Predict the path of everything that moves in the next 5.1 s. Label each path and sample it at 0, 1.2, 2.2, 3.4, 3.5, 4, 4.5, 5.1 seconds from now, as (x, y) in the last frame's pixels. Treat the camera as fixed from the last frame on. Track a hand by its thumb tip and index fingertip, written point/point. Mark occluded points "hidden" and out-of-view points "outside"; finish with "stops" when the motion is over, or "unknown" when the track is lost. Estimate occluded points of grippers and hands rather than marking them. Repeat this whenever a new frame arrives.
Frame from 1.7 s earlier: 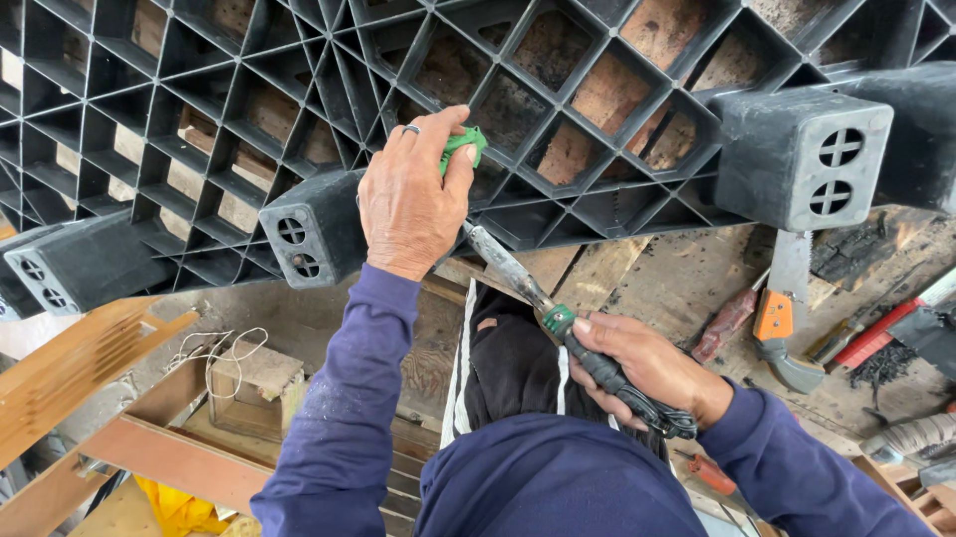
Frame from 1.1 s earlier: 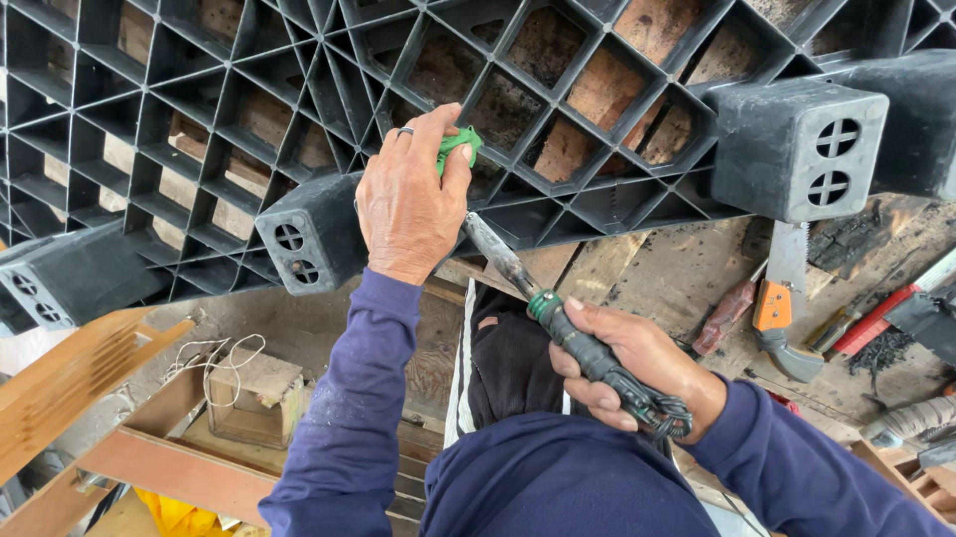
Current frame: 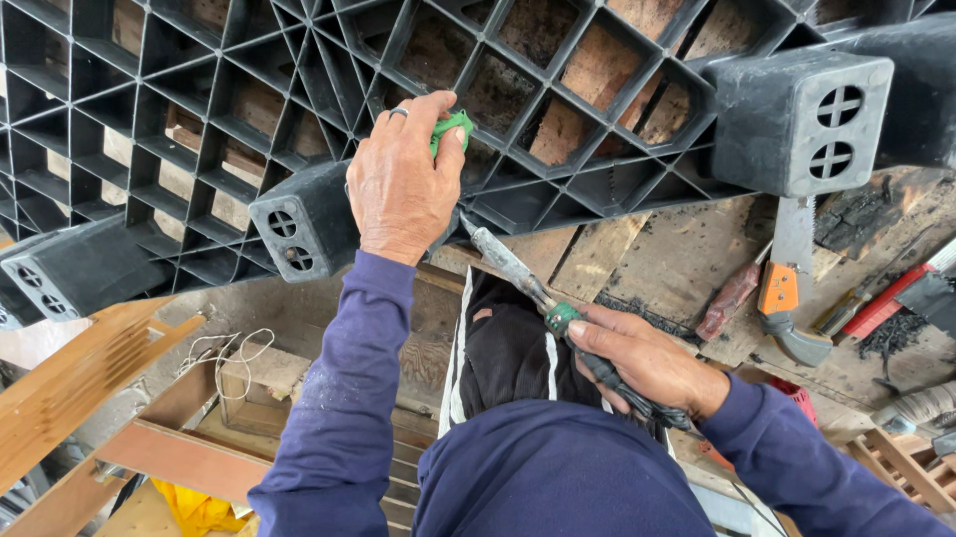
soldering iron with green and black handle: (559, 316) (574, 295) (532, 348) (473, 369) (475, 367) (467, 372) (476, 359) (516, 345)
green rag: (453, 130) (450, 129) (449, 132) (470, 140) (472, 137) (473, 140) (465, 136) (462, 131)
left hand: (458, 131)/(446, 100) (458, 129)/(444, 102) (455, 131)/(442, 101) (476, 143)/(473, 108) (476, 142)/(472, 105) (477, 142)/(474, 107) (473, 137)/(468, 97) (465, 133)/(461, 96)
right hand: (577, 326)/(561, 344) (591, 310)/(567, 301) (542, 368)/(524, 337) (475, 392)/(467, 349) (476, 393)/(470, 349) (473, 394)/(458, 355) (484, 382)/(467, 343) (526, 363)/(503, 345)

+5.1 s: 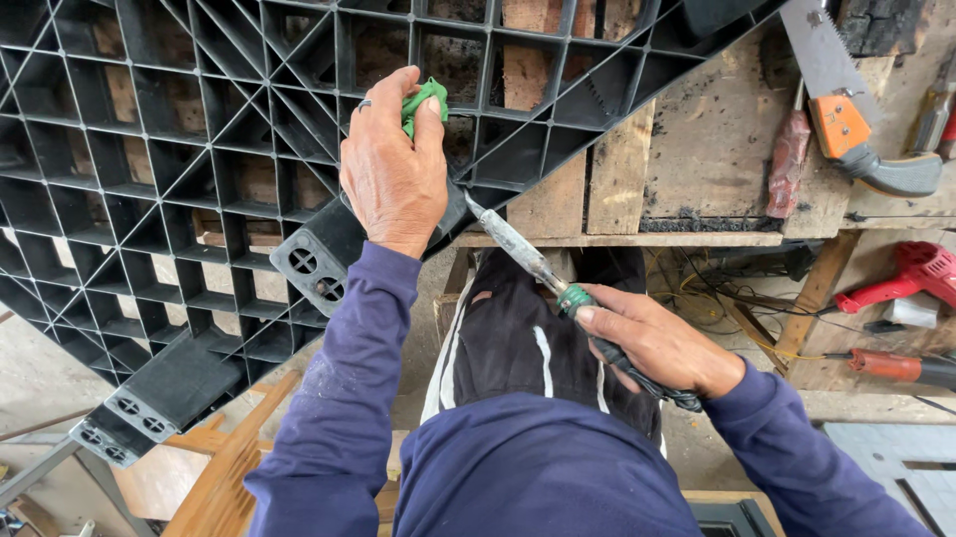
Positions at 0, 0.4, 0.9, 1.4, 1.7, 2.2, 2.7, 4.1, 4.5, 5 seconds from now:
soldering iron with green and black handle: (571, 298) (575, 296) (574, 297) (568, 310) (552, 328) (540, 338) (556, 322) (623, 228) (613, 223) (581, 226)
green rag: (426, 104) (423, 103) (425, 97) (462, 143) (454, 130) (451, 129) (445, 127) (453, 120) (448, 118) (432, 106)
left hand: (429, 104)/(412, 73) (428, 104)/(409, 74) (428, 98)/(411, 75) (482, 141)/(468, 129) (470, 126)/(459, 115) (466, 122)/(454, 105) (458, 119)/(445, 98) (468, 111)/(451, 90) (463, 109)/(444, 91) (448, 102)/(421, 73)
right hand: (585, 310)/(560, 307) (589, 311)/(563, 307) (588, 311)/(567, 314) (584, 324)/(558, 305) (571, 343)/(539, 330) (558, 356)/(529, 331) (571, 340)/(543, 323) (637, 234)/(620, 226) (634, 222)/(626, 249) (607, 212)/(628, 276)

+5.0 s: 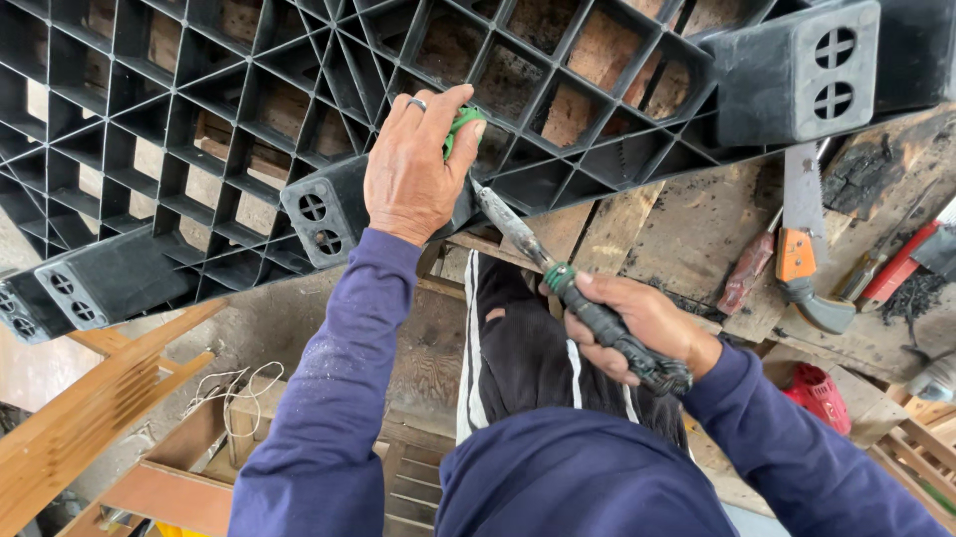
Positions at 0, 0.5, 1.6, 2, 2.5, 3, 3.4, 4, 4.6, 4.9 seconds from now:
soldering iron with green and black handle: (559, 279) (553, 259) (542, 235) (546, 242) (541, 237) (553, 267) (541, 254) (559, 259) (544, 264) (544, 264)
green rag: (465, 125) (459, 122) (448, 116) (444, 115) (443, 114) (443, 114) (439, 114) (434, 111) stops
left hand: (481, 127)/(466, 91) (470, 120)/(447, 75) (460, 119)/(432, 74) (457, 116)/(431, 72) (458, 118)/(430, 74) (455, 117)/(426, 72) (452, 118)/(423, 74) (445, 117)/(415, 71) stops
right hand: (584, 275)/(584, 336) (573, 253)/(588, 306) (562, 230)/(574, 289) (562, 235)/(574, 294) (556, 232)/(570, 294) (572, 263)/(584, 328) (560, 249)/(567, 303) (582, 245)/(573, 305) (577, 248)/(533, 278) (576, 248)/(530, 281)

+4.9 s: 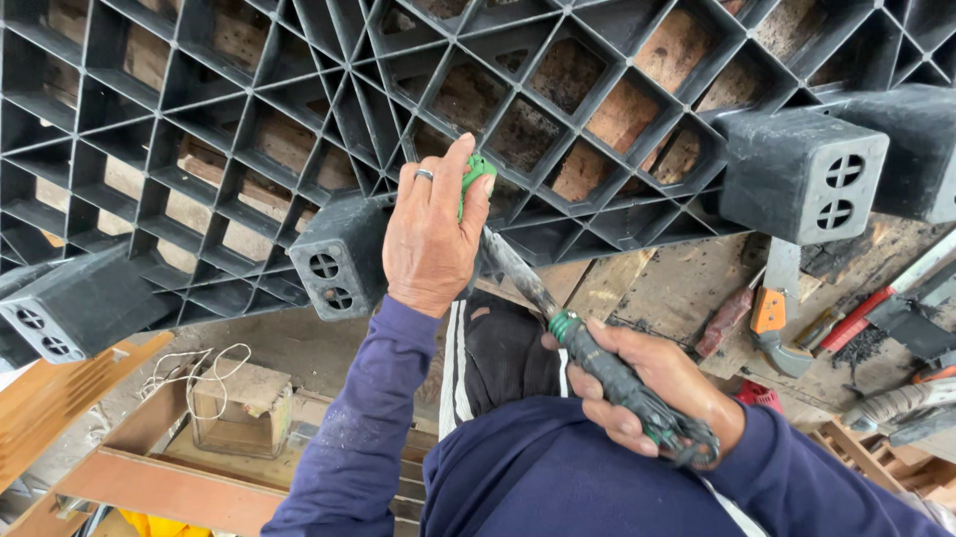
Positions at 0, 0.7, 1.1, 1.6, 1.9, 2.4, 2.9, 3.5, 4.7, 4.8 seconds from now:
soldering iron with green and black handle: (565, 327) (595, 329) (592, 343) (569, 352) (552, 360) (567, 310) (562, 278) (539, 279) (526, 297) (527, 293)
green rag: (478, 175) (475, 177) (475, 178) (473, 178) (470, 180) (465, 177) (462, 164) (455, 157) (448, 164) (448, 163)
left hand: (487, 179)/(465, 137) (486, 182)/(463, 139) (484, 183)/(464, 140) (482, 182)/(462, 140) (480, 187)/(458, 147) (475, 182)/(453, 140) (471, 171)/(448, 127) (466, 169)/(437, 122) stops
right hand: (598, 318)/(549, 340) (622, 334)/(615, 390) (594, 375)/(597, 332) (569, 376)/(560, 373) (568, 370)/(554, 396) (588, 311)/(596, 367) (580, 264)/(599, 324) (546, 263)/(569, 327) (523, 293)/(557, 348) (526, 288)/(563, 344)

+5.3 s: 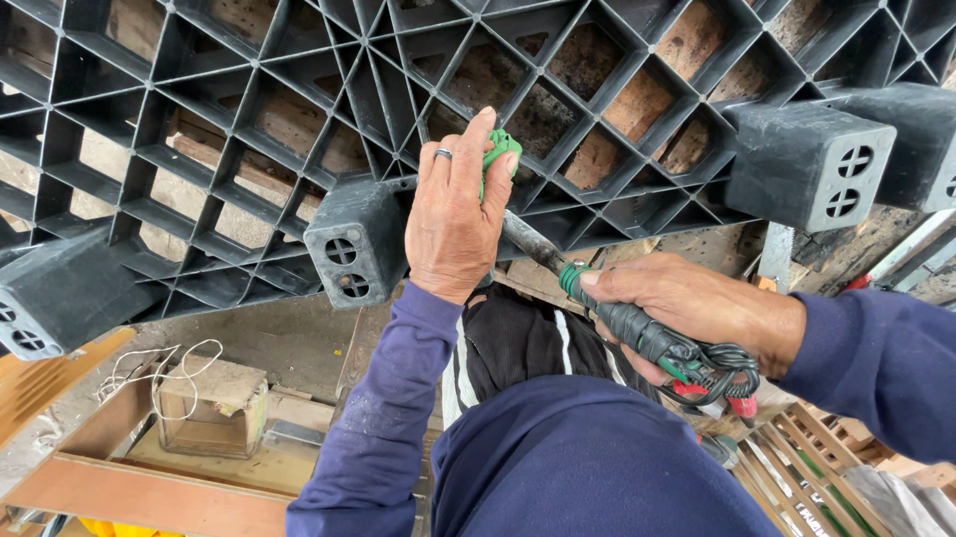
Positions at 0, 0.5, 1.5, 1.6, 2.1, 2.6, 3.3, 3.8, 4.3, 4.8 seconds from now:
soldering iron with green and black handle: (578, 280) (576, 275) (618, 355) (610, 369) (607, 358) (613, 338) (568, 354) (557, 367) (612, 373) (638, 360)
green rag: (502, 149) (499, 148) (490, 140) (488, 135) (478, 126) (479, 118) (503, 116) (527, 104) (423, 212) hidden
black plastic pallet: (400, 110) (400, 110) (400, 110) (400, 110) (400, 110) (400, 110) (400, 110) (400, 110) (400, 110) (361, 42)
left hand: (512, 158)/(487, 109) (510, 156)/(486, 108) (516, 163)/(494, 122) (516, 163)/(497, 124) (520, 161)/(500, 125) (525, 153)/(502, 117) (548, 153)/(531, 111) (553, 156)/(544, 123) (426, 284)/(435, 252) (519, 211)/(510, 200)
right hand: (583, 271)/(618, 335) (583, 265)/(610, 329) (622, 390)/(609, 346) (615, 399)/(608, 354) (617, 387)/(594, 348) (631, 368)/(604, 325) (559, 399)/(581, 349) (552, 401)/(574, 358) (605, 415)/(625, 365) (630, 406)/(652, 355)

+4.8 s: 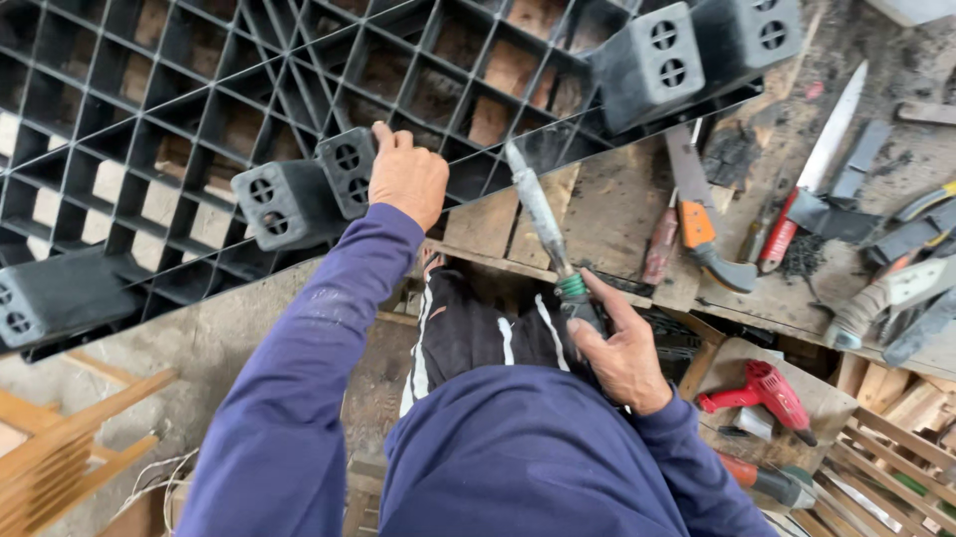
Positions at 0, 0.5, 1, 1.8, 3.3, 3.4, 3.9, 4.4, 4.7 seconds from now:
soldering iron with green and black handle: (569, 280) (607, 277) (649, 247) (620, 309) outside (940, 261) (656, 256) (451, 340) (427, 328)
green rag: hidden hidden hidden (475, 240) (946, 0) outside outside hidden hidden
black plastic pallet: (306, 104) (300, 105) (307, 107) (335, 135) (334, 110) (334, 110) (334, 110) (334, 164) (344, 169)
left hand: (429, 177)/(424, 175) (420, 173)/(419, 161) (512, 207)/(489, 151) (505, 257)/(475, 192) outside/(891, 22) outside/(873, 78) (704, 296)/(675, 265) (479, 364)/(446, 360) (437, 357)/(399, 348)
right hand: (574, 328)/(584, 276) (608, 321)/(618, 270) (661, 286)/(664, 229) (630, 349)/(637, 300) (930, 285)/outside (905, 289)/(951, 257) (673, 327)/(691, 257) (590, 184)/(588, 143) (572, 174)/(566, 145)

